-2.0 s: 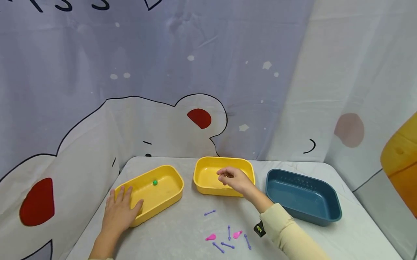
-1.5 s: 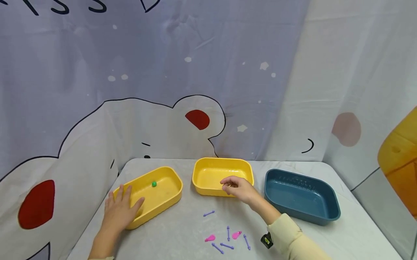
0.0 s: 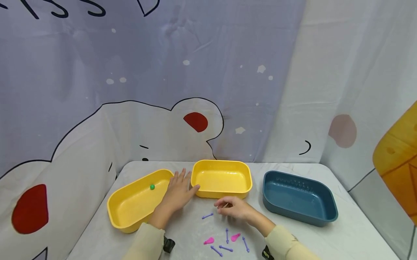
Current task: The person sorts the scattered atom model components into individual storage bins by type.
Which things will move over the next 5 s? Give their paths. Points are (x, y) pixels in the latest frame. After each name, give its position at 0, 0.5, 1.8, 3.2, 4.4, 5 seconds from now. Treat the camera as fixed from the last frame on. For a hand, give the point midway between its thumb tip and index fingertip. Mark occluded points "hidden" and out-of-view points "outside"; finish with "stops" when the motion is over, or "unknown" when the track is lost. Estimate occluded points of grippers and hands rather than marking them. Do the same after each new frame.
purple bond stick: (207, 216) (207, 216) (207, 216) (214, 210) (221, 194) (224, 186)
right hand: (214, 207) (211, 209) (209, 215) (216, 208) (223, 192) (225, 186)

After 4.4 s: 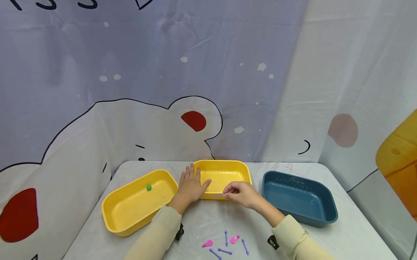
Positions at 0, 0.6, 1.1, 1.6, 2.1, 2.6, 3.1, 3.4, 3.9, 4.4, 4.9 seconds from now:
purple bond stick: (220, 196) (223, 188) (224, 182) (224, 178) (226, 175) (227, 171) (228, 170) (222, 180) stops
right hand: (222, 194) (224, 187) (225, 182) (226, 177) (226, 172) (227, 168) (227, 167) (228, 167) (228, 172) (226, 185) (225, 196)

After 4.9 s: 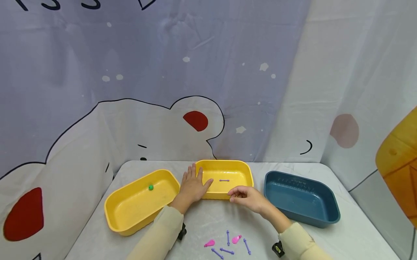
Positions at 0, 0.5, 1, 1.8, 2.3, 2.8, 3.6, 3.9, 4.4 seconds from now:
purple bond stick: (228, 238) (228, 238) (228, 238) (228, 238) (228, 238) (227, 233) (226, 218) (226, 215) (227, 209)
right hand: (227, 196) (225, 208) (223, 219) (224, 230) (225, 232) (227, 228) (227, 214) (228, 213) (229, 206)

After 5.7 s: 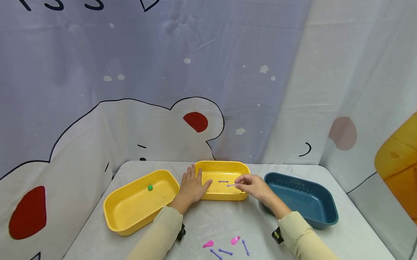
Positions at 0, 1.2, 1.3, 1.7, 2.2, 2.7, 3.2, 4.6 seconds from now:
purple bond stick: (232, 185) (233, 173) (233, 172) (234, 170) (232, 176) stops
right hand: (232, 184) (234, 172) (234, 172) (235, 170) (236, 168) (234, 172) (233, 183) (237, 218)

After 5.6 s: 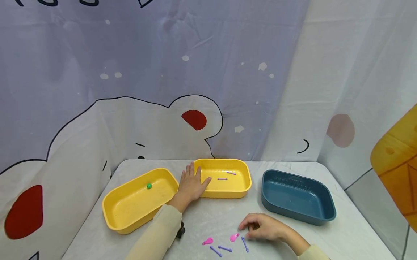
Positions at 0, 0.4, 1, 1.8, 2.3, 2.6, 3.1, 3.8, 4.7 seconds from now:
purple bond stick: (245, 244) (245, 244) (245, 244) (242, 245) (243, 246) (243, 244) (242, 236) (243, 219) (241, 188)
right hand: (241, 231) (241, 235) (241, 238) (242, 239) (242, 240) (244, 238) (245, 233) (245, 218) (242, 189)

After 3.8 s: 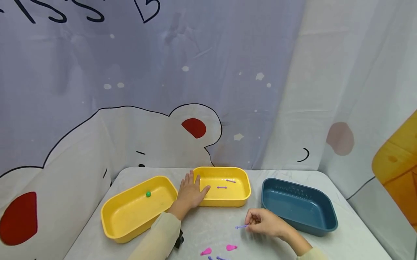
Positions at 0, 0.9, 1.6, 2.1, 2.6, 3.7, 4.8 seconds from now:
purple bond stick: (242, 227) (239, 195) (239, 183) (237, 178) (236, 179) (232, 187) (232, 187)
right hand: (244, 226) (241, 196) (240, 184) (238, 179) (237, 176) (238, 188) (241, 219)

